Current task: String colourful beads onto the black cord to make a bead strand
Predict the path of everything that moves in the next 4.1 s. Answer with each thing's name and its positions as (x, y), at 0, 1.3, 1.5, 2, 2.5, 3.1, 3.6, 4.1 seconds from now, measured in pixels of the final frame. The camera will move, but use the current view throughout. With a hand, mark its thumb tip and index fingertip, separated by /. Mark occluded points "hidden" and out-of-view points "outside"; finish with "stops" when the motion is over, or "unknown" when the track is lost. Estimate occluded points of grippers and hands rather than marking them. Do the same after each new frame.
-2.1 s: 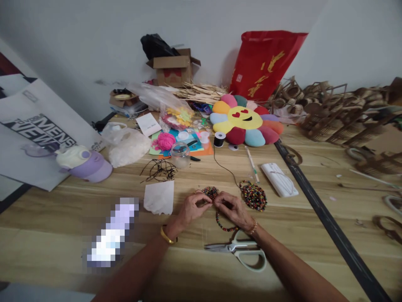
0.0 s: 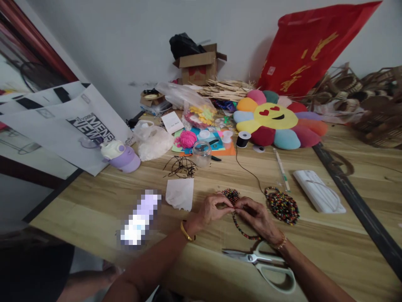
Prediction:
left hand: (235, 210)/(233, 210) (233, 207)/(233, 208) (232, 206)/(232, 207) (234, 206)/(233, 208) (234, 208)/(233, 209) (235, 208)/(236, 210) (182, 209)/(181, 195) (150, 215)/(129, 205)

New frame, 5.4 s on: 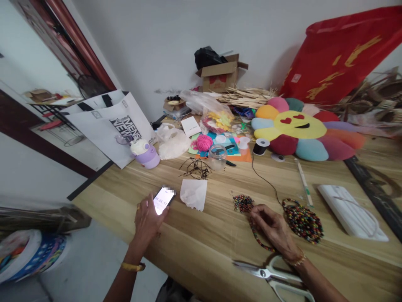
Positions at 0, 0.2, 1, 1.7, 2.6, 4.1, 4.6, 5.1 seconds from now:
left hand: (164, 205)/(151, 194) (165, 204)/(149, 192) (234, 209)/(237, 212) (235, 208)/(237, 214) (248, 208)/(246, 206) stops

